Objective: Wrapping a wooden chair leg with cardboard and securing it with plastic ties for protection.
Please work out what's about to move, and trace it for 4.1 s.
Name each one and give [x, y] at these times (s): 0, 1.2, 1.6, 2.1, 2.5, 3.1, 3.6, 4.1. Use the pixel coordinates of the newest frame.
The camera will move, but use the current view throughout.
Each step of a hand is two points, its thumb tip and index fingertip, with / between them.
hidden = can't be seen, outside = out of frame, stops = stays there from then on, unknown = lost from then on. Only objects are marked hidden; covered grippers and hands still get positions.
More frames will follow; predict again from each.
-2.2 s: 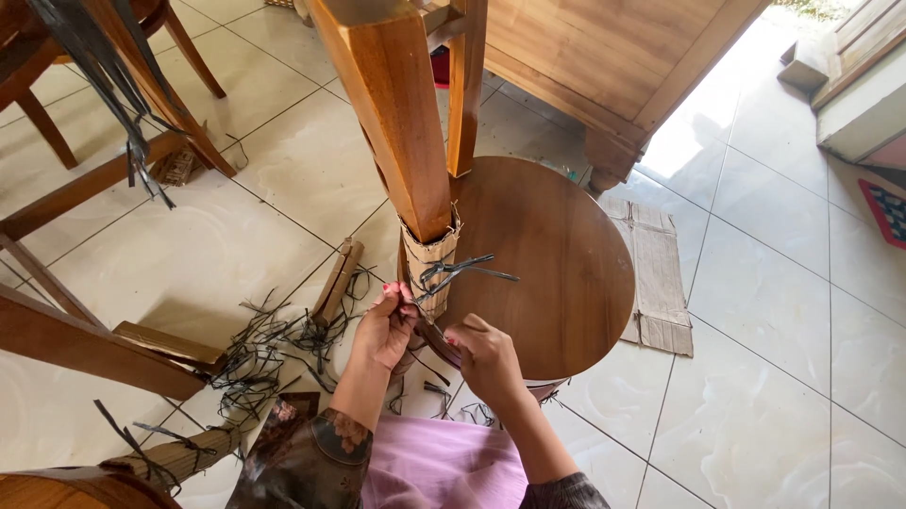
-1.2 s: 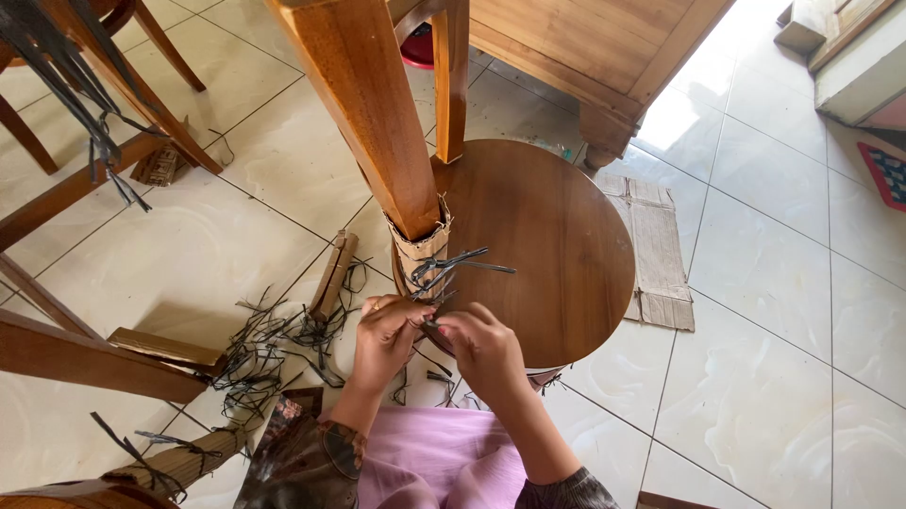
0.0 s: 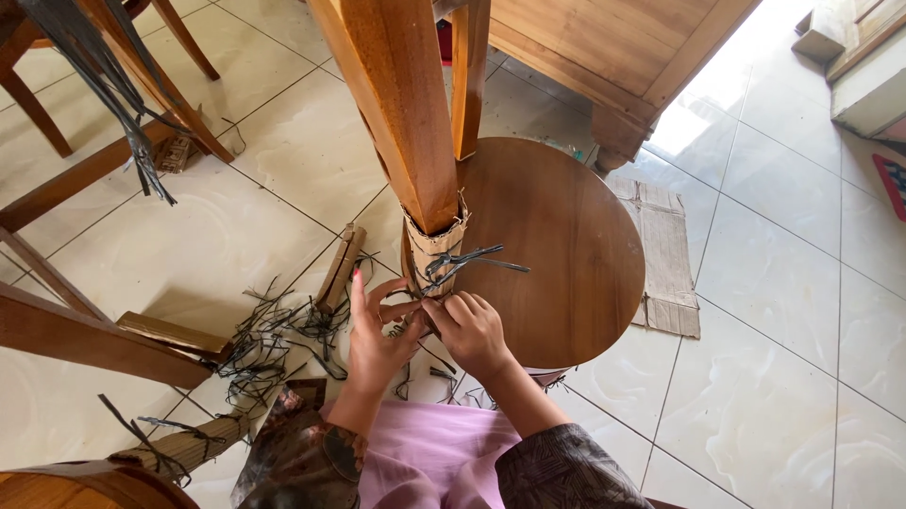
wooden chair with round seat: [507, 223] [507, 223] [507, 223] [505, 220] [503, 190] [522, 213] [523, 221] [528, 251]
left hand: [415, 311]/[351, 271] [423, 303]/[403, 271] [405, 298]/[401, 289] [401, 237]/[418, 253] [408, 251]/[423, 259] [465, 299]/[479, 300] [488, 328]/[496, 331] [441, 243]/[436, 257]
right hand: [428, 297]/[426, 302] [429, 305]/[421, 307] [449, 297]/[447, 300] [453, 333]/[444, 299] [450, 327]/[443, 299] [529, 349]/[524, 338] [561, 355]/[568, 367] [521, 352]/[550, 350]

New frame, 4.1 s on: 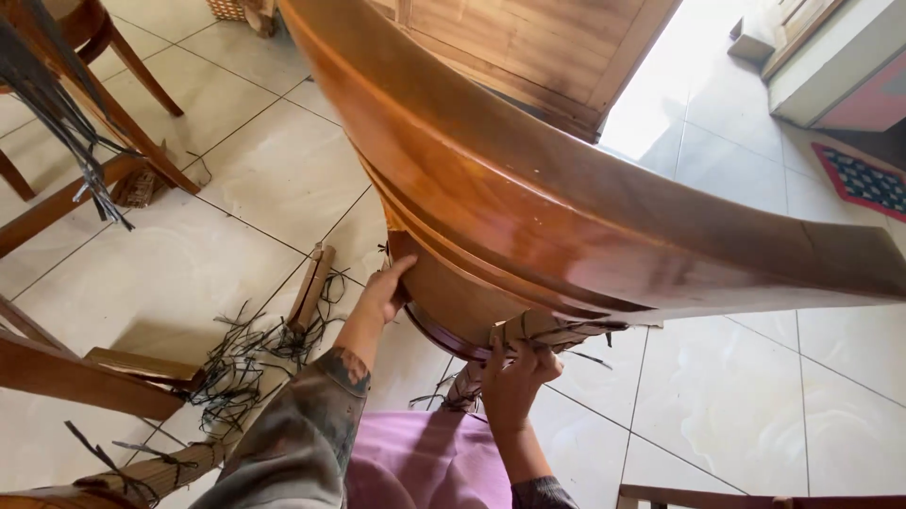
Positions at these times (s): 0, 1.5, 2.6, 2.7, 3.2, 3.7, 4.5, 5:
wooden chair with round seat: [488, 247] [470, 235] [490, 222] [480, 229] [499, 225] [514, 218] [486, 225] [475, 218]
left hand: [408, 247]/[407, 263] [452, 333]/[446, 339] [458, 294]/[455, 265] [461, 302]/[458, 265] [537, 291]/[517, 281] [544, 285]/[521, 256] [422, 366]/[433, 351] [326, 358]/[327, 343]
right hand: [490, 344]/[516, 339] [556, 287]/[568, 267] [485, 320]/[511, 314] [487, 321]/[519, 310] [521, 289]/[551, 295] [515, 304]/[518, 293] [495, 327]/[520, 302] unknown

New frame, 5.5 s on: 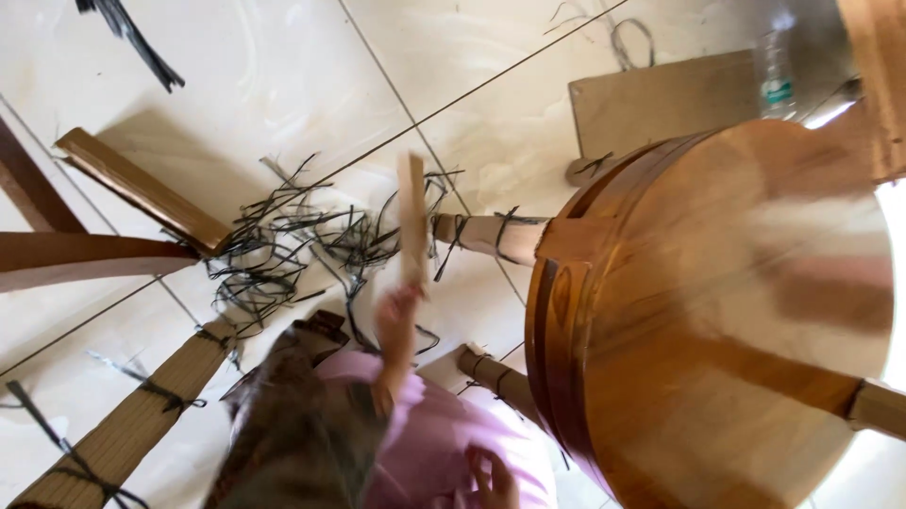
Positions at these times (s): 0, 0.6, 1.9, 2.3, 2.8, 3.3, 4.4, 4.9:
wooden chair with round seat: [722, 318] [722, 318] [722, 318] [722, 318] [722, 318] [785, 329] [805, 432] [824, 479]
folded cardboard sleeve: [412, 226] [495, 407] outside outside [448, 436] [464, 277] [412, 410] [428, 435]
black plastic tie: [422, 339] [424, 330] outside outside [590, 496] hidden [634, 492] [651, 496]
left hand: [414, 296]/[419, 294] [422, 358]/[420, 352] outside outside [475, 407]/[494, 401] [455, 222]/[479, 210] [371, 391]/[390, 335] [398, 412]/[417, 382]
right hand: [476, 454]/[477, 441] [527, 474]/[529, 459] outside outside outside [701, 491]/outside [707, 488]/[786, 458] [718, 491]/[750, 473]

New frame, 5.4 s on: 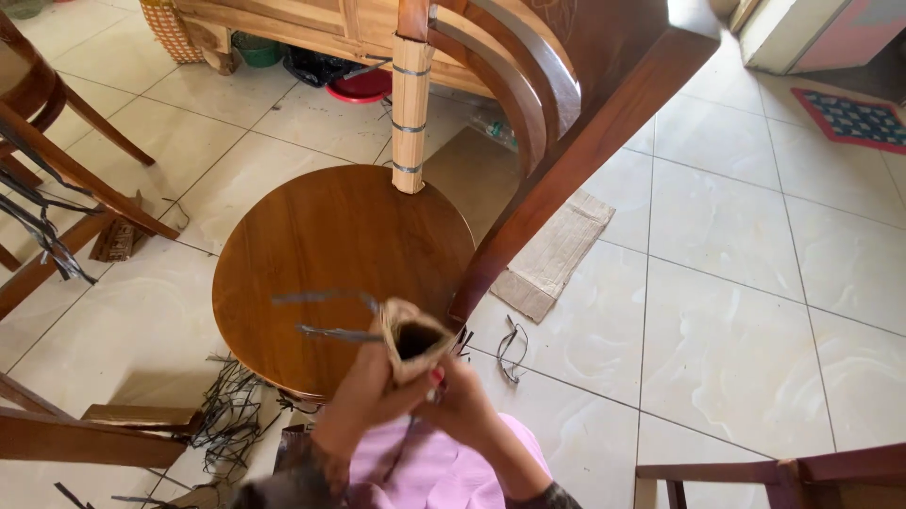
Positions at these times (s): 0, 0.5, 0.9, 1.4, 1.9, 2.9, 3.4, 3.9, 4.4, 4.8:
folded cardboard sleeve: [415, 346] [487, 289] [498, 261] [481, 274] [497, 263] [443, 321] [442, 329] [435, 334] [454, 325] [454, 325]
black plastic tie: hidden hidden hidden hidden hidden hidden [495, 318] [438, 264] [503, 325] [473, 373]
black plastic tie: [340, 304] [418, 251] [431, 239] [435, 264] [430, 225] [382, 305] [361, 352] [357, 266] [343, 290] [389, 295]
left hand: [436, 376]/[441, 348] [499, 316]/[472, 250] [480, 257]/[487, 232] [480, 265]/[490, 243] [483, 252]/[488, 245] [456, 346]/[434, 304] [404, 318]/[414, 293] [416, 284]/[421, 275] [429, 369]/[425, 370] [442, 380]/[466, 356]
right hand: [408, 403]/[414, 351] [469, 320]/[513, 303] [473, 297]/[512, 278] [483, 304]/[492, 268] [477, 294]/[496, 261] [442, 343]/[439, 308] [505, 278]/[491, 263] [470, 243]/[449, 241] [534, 344]/[511, 330] [477, 384]/[469, 382]

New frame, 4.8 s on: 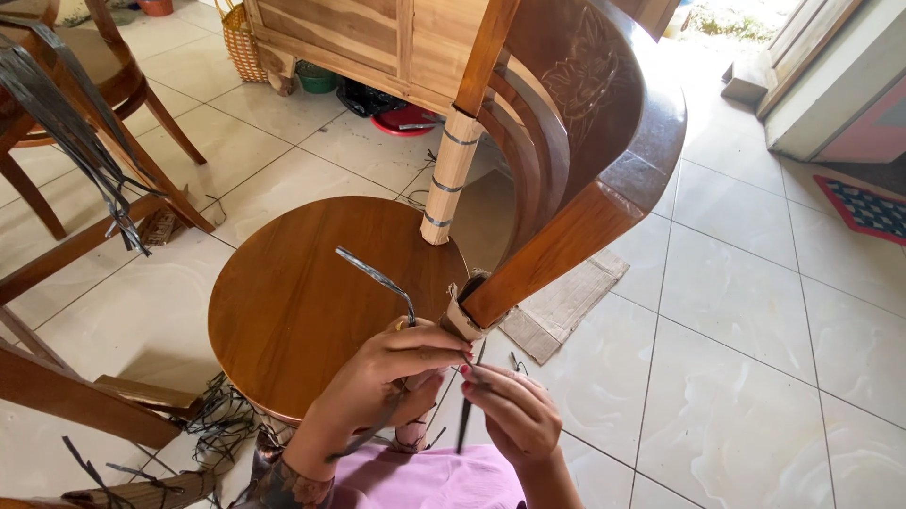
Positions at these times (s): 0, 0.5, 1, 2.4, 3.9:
black plastic tie: [469, 385] [462, 353] [449, 349] [477, 369] [456, 341]
black plastic tie: [402, 297] [373, 326] [389, 318] [405, 306] [372, 322]
left hand: [438, 386]/[465, 366] [450, 372]/[440, 373] [447, 368]/[444, 367] [466, 374]/[476, 365] [455, 365]/[423, 307]
right hand: [471, 397]/[464, 393] [467, 366]/[470, 358] [463, 365]/[458, 366] [472, 400]/[472, 406] [468, 364]/[463, 364]

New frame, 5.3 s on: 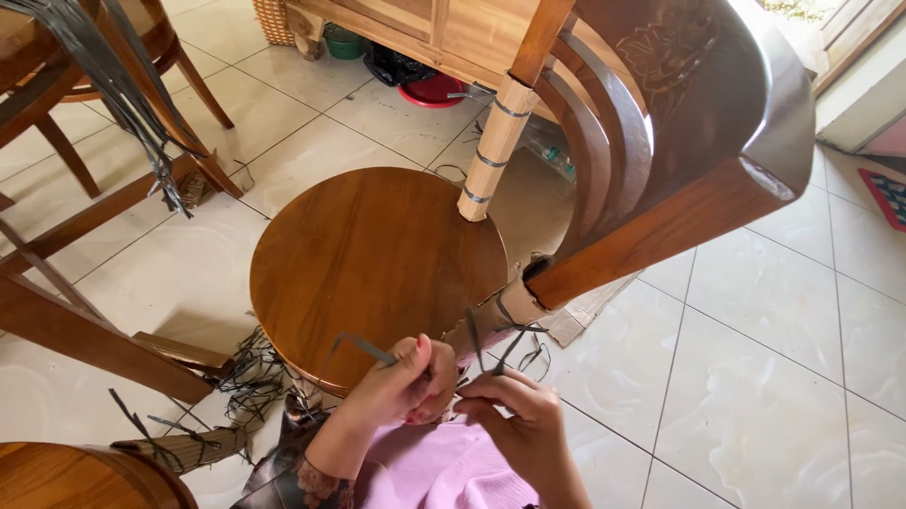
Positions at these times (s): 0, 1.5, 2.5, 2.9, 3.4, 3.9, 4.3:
black plastic tie: [389, 358] [475, 372] [479, 365] [479, 365] [482, 335] [486, 347] [474, 342]
left hand: [423, 339]/[427, 390] [468, 379]/[493, 364] [468, 376]/[476, 377] [454, 359]/[459, 361] [440, 318]/[440, 323] [470, 362]/[468, 363] [458, 358]/[456, 338]
right hand: [462, 409]/[464, 395] [481, 391]/[475, 379] [486, 380]/[503, 352] [494, 384]/[479, 382] [520, 379]/[510, 379] [527, 353]/[514, 356] [528, 362]/[509, 365]

